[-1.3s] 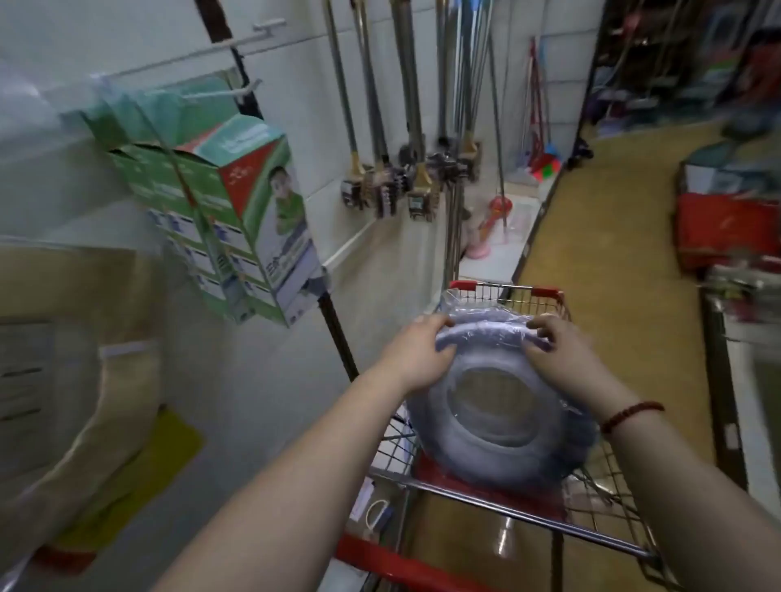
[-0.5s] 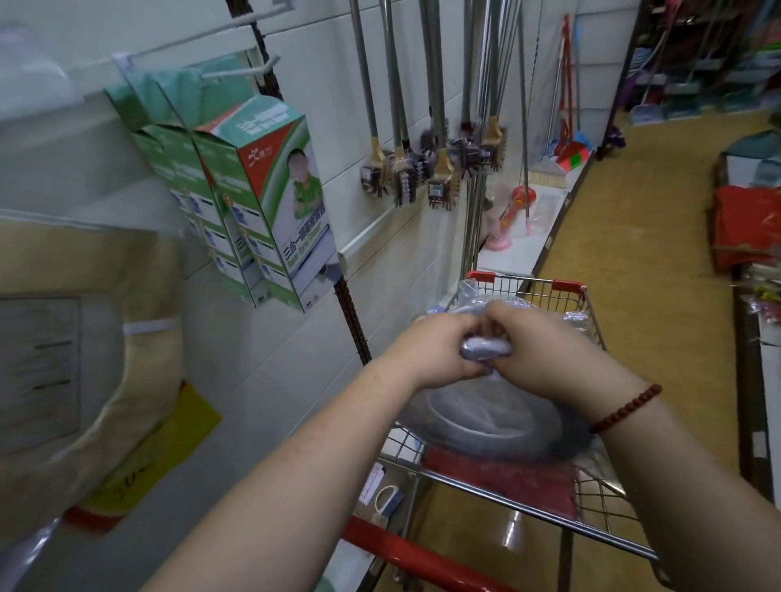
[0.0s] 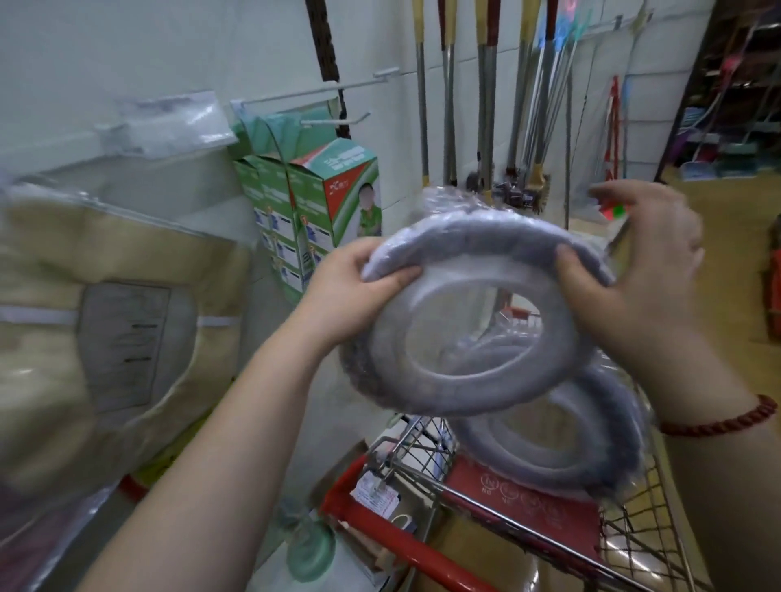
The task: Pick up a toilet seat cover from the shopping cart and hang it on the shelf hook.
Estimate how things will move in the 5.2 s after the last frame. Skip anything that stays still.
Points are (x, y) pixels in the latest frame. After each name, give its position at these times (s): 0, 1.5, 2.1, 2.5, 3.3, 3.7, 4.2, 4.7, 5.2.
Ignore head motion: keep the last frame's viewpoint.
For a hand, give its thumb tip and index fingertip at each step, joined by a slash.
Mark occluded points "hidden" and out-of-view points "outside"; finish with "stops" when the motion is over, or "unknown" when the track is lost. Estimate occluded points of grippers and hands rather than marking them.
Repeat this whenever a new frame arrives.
gray toilet seat cover in plastic wrap: (473, 317) (207, 422) (212, 414) (205, 392) (183, 355) (156, 346) (179, 358) (178, 355) (168, 363)
left hand: (419, 269)/(413, 263) outside outside/(4, 292) outside outside outside outside/(1, 204) (22, 321)/(20, 306) (10, 307)/(11, 305)
right hand: (561, 252)/(585, 194) (140, 372)/(137, 355) (165, 353)/(166, 339) (170, 313)/(167, 299) (143, 253)/(154, 247) (113, 237)/(131, 240) (147, 252)/(166, 261) (148, 255)/(157, 251) (179, 265)/(180, 244)

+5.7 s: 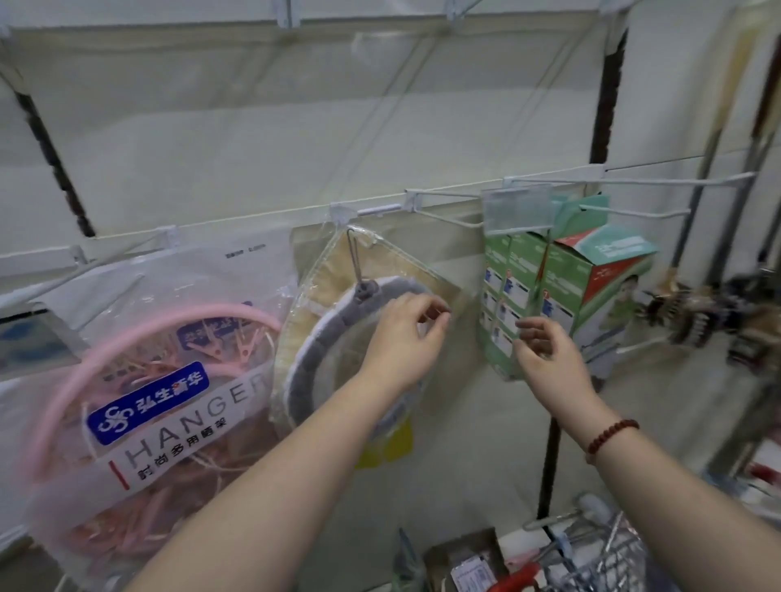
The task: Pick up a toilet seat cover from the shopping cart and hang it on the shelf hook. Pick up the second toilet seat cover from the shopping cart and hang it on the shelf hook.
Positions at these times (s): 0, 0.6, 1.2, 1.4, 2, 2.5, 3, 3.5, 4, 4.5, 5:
gray toilet seat cover in plastic wrap: hidden outside outside outside outside (616, 471) (470, 424) (425, 413) (382, 446) (378, 463) (387, 467)
left hand: (448, 313)/(450, 315) (708, 462)/(697, 468) outside/(760, 520) outside/(751, 519) outside (526, 396)/(525, 399) (351, 388)/(361, 391) (277, 359)/(254, 351) (348, 321)/(350, 323) (345, 354)/(349, 323) (322, 311)/(330, 315)
right hand: (515, 338)/(516, 326) outside outside outside outside (761, 398)/outside (582, 377)/(587, 365) (478, 364)/(483, 364) (412, 386)/(419, 377) (425, 393)/(422, 383) (433, 394)/(430, 383)

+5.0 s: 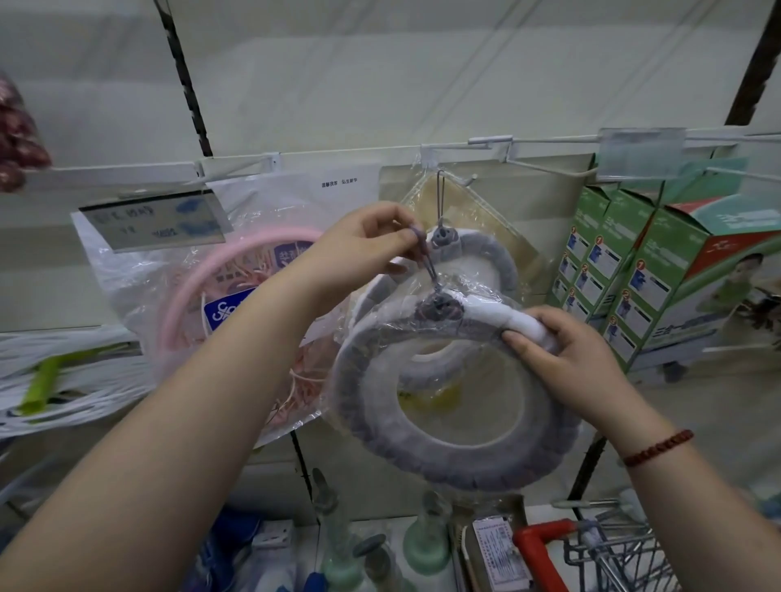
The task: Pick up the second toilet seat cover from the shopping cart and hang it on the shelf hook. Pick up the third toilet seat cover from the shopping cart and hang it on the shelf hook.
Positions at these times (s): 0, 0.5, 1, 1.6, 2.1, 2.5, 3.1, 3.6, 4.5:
gray toilet seat cover in plastic wrap: (454, 391) (471, 348) (470, 344) (460, 335) (448, 319) (429, 329) (418, 320) stops
left hand: (416, 238)/(425, 242) (471, 171)/(453, 173) (468, 171)/(456, 169) (437, 164)/(447, 168) (425, 162)/(447, 165) (430, 190)/(437, 181) (524, 267)/(518, 282) (701, 391)/(708, 399) outside
right hand: (506, 337)/(505, 326) (529, 287)/(534, 288) (538, 289)/(541, 287) (508, 259)/(515, 268) (495, 247)/(506, 242) (490, 265)/(499, 254) (551, 292)/(552, 283) outside outside

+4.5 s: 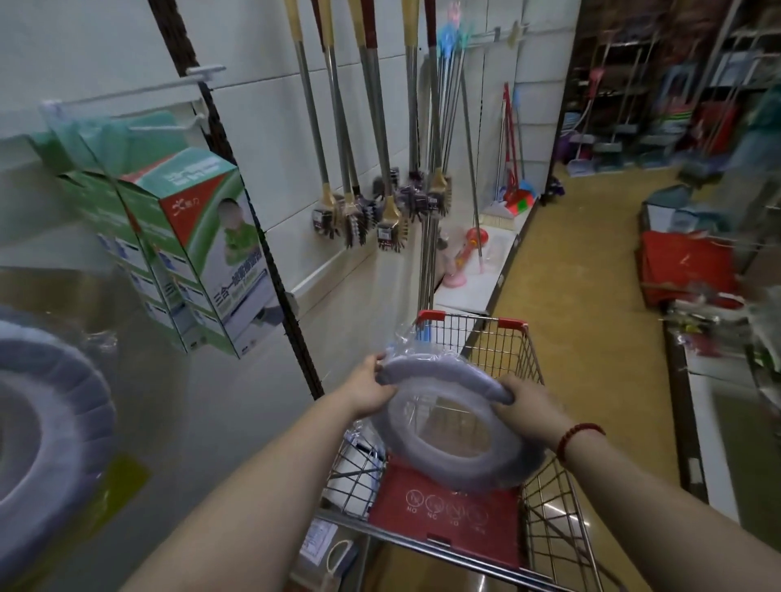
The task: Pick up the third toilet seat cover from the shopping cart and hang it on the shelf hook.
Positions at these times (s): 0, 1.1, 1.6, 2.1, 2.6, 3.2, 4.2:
gray toilet seat cover in plastic wrap: (454, 422) (290, 412) (134, 472) (23, 420) outside outside outside
left hand: (395, 386)/(381, 353) (178, 267)/(178, 254) (155, 350)/(94, 361) outside outside outside outside
right hand: (491, 405)/(489, 401) (350, 330)/(347, 326) (232, 319)/(229, 229) (231, 267)/(295, 242) (34, 397)/(48, 345) outside outside

